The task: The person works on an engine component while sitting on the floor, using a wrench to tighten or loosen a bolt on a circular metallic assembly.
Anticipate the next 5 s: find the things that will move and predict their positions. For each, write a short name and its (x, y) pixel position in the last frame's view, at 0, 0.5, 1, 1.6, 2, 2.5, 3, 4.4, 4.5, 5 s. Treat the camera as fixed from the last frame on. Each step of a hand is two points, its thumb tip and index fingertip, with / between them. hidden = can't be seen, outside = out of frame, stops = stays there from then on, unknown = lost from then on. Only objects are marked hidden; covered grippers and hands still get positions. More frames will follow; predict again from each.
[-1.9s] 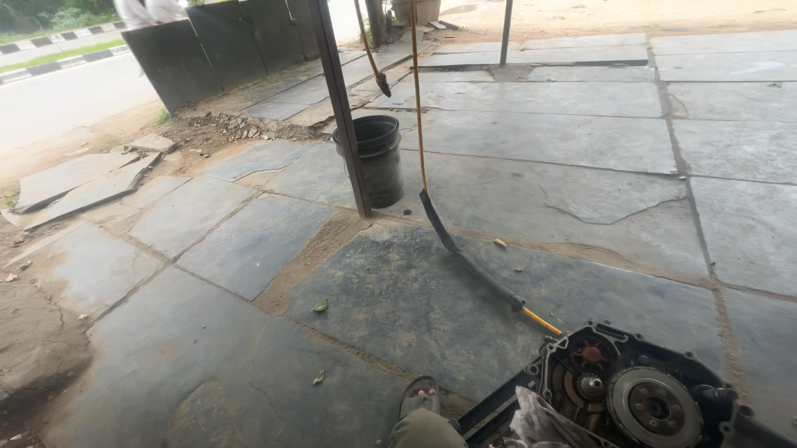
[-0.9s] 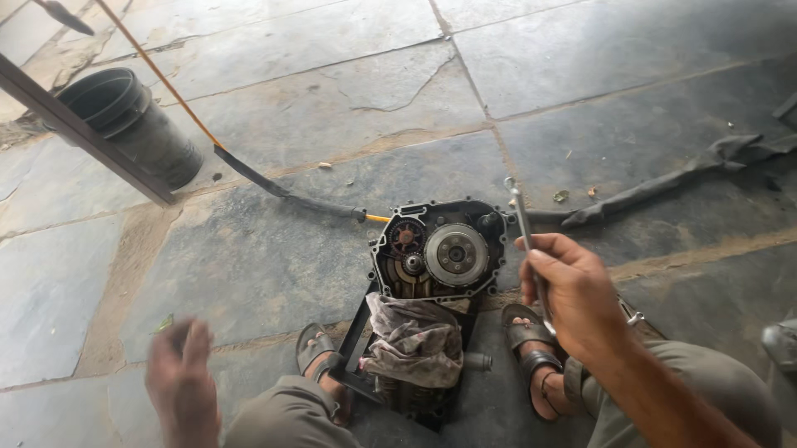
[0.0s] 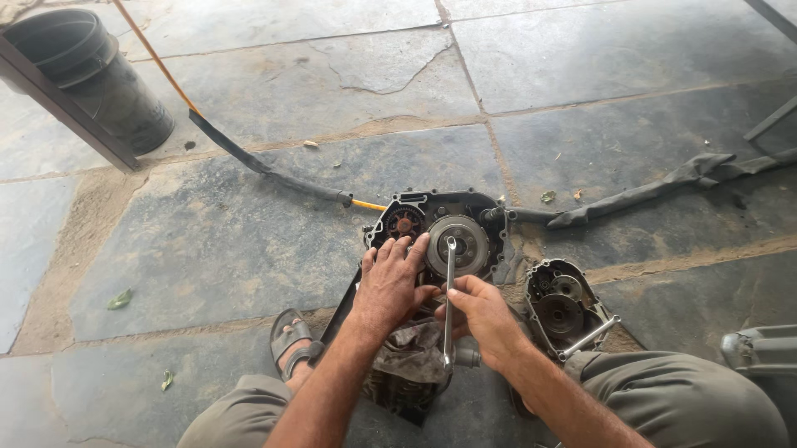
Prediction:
silver ring wrench: (450, 302) (445, 302) (435, 300) (439, 296) (493, 278) (447, 316) (466, 309) (447, 322) (446, 321) (516, 291)
left hand: (436, 293)/(421, 233) (437, 313)/(424, 246) (431, 306)/(428, 247) (424, 317)/(434, 252) (426, 325)/(434, 253) (424, 324)/(436, 254) (423, 322)/(437, 256) (426, 322)/(437, 253) stops
right hand: (451, 290)/(442, 294) (446, 287)/(439, 292) (438, 283)/(427, 289) (442, 281)/(433, 288) (484, 270)/(481, 273) (451, 298)/(441, 307) (465, 297)/(460, 303) (452, 303)/(441, 312) (450, 303)/(438, 312) (495, 291)/(495, 295)

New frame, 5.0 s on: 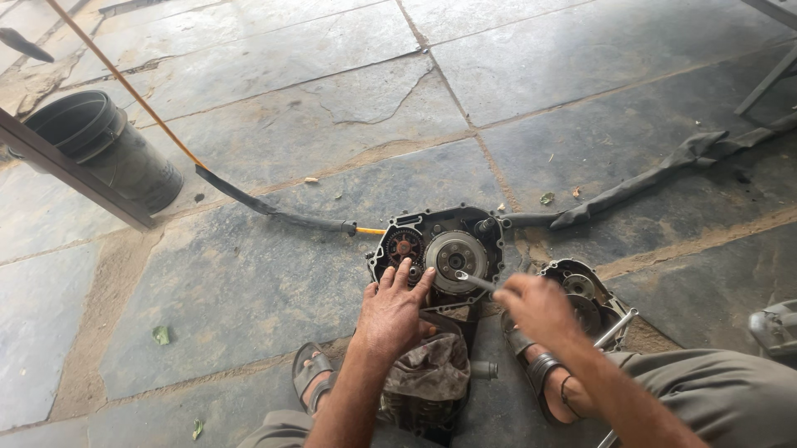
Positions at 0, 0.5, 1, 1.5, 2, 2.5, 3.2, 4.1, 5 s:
silver ring wrench: (517, 296) (502, 319) (459, 325) (543, 251) (468, 307) (524, 276) (468, 302) (521, 255) (447, 309)
right hand: (495, 298)/(497, 302) (501, 300)/(494, 309) (463, 304)/(455, 311) (520, 256)/(518, 250) (469, 287)/(463, 293) (505, 271)/(506, 273) (465, 279)/(461, 285) (499, 251)/(506, 249) (450, 288)/(443, 296)

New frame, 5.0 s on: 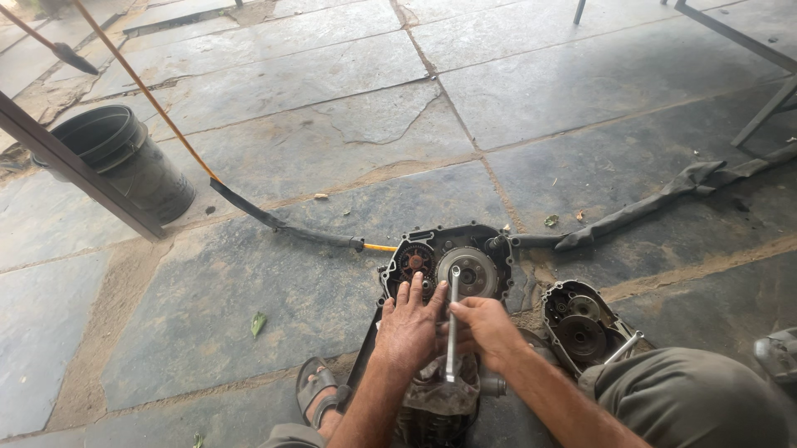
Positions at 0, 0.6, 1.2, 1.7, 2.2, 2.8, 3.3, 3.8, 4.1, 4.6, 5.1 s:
silver ring wrench: (452, 324) (471, 325) (461, 325) (493, 323) (444, 342) (497, 331) (455, 345) (527, 294) (497, 323) (470, 337) (537, 294)
right hand: (455, 303)/(448, 311) (470, 305)/(465, 310) (462, 303)/(455, 310) (492, 300)/(485, 308) (453, 317)/(444, 326) (494, 312)/(489, 320) (462, 325)/(452, 331) (506, 291)/(507, 289) (496, 302)/(490, 309) (475, 318)/(467, 323) (519, 290)/(518, 288)

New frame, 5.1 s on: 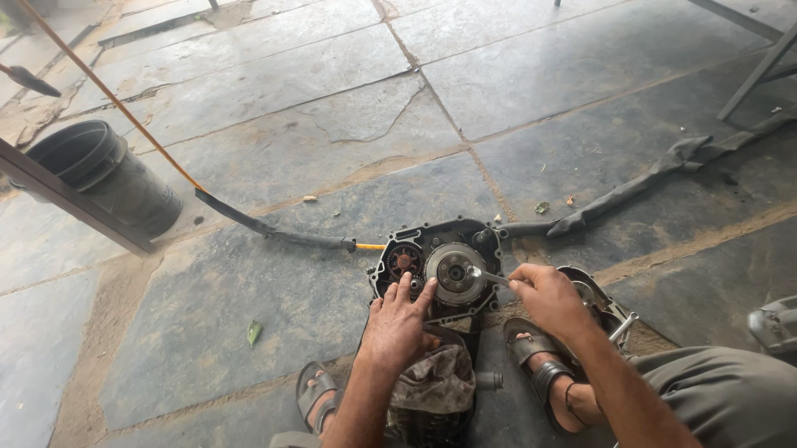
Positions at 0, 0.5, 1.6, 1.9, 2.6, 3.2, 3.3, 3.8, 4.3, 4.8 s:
silver ring wrench: (529, 289) (461, 322) (457, 317) (449, 321) (502, 291) (501, 310) (484, 326) (455, 329) (454, 332) (434, 328)
left hand: (437, 346)/(432, 279) (435, 347)/(433, 280) (436, 347)/(434, 280) (439, 348)/(433, 281) (434, 346)/(431, 279) (429, 272)/(424, 266) (442, 285)/(447, 289) (434, 276)/(439, 272) (452, 271)/(453, 263) (440, 273)/(445, 267)
right hand: (511, 285)/(510, 283) (464, 300)/(458, 306) (459, 293)/(454, 298) (451, 297)/(446, 303) (479, 283)/(476, 282) (499, 310)/(499, 319) (483, 329)/(481, 338) (463, 364)/(459, 370) (452, 372)/(448, 389) (426, 346)/(418, 362)

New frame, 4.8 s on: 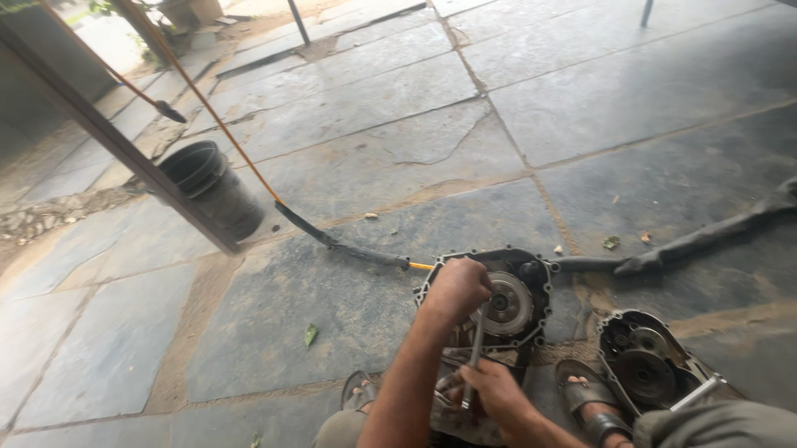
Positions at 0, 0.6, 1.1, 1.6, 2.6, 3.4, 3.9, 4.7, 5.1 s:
silver ring wrench: (476, 348) (537, 323) (484, 363) (541, 337) (483, 366) (537, 341) (489, 364) (554, 325) (504, 352)
left hand: (485, 293)/(491, 288) (484, 291)/(489, 285) (491, 302)/(494, 302) (495, 304)/(493, 300) (507, 302)/(517, 303) (514, 296)/(517, 282) (517, 294)/(528, 290) (516, 292)/(524, 278) (517, 288)/(523, 274)
right hand: (467, 365)/(458, 381) (555, 344)/(558, 344) (480, 374)/(472, 379) (535, 346)/(539, 350) (480, 361)/(470, 375) (544, 362)/(546, 363) (495, 356)/(485, 360) (559, 339)/(562, 337) (503, 350)/(498, 341)

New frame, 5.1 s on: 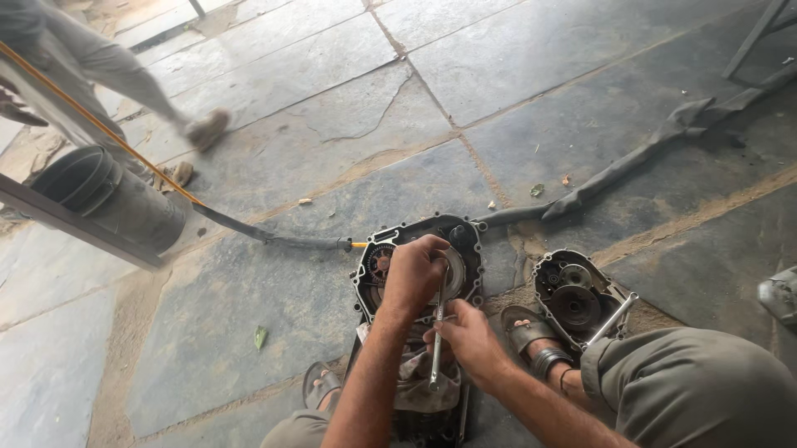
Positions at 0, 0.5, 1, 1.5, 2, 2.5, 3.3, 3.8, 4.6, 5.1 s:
silver ring wrench: (438, 324) (441, 321) (480, 269) (418, 319) (479, 261) (436, 320) (476, 275) (430, 339) (417, 341) (483, 287)
left hand: (442, 259)/(446, 244) (445, 258)/(444, 256) (432, 246)/(433, 246) (428, 253)/(430, 252) (429, 258)/(427, 257) (419, 265)/(422, 257) (419, 269)/(421, 270) (422, 276)/(425, 269) (423, 277)/(422, 273) (428, 280)/(430, 275)
right hand: (437, 322)/(433, 313) (438, 320)/(432, 325) (479, 275)/(480, 271) (419, 311)/(416, 306) (477, 270)/(489, 266) (433, 319)/(430, 321) (481, 280)/(486, 272) (431, 348)/(431, 343) (413, 344)/(409, 355) (496, 293)/(495, 293)

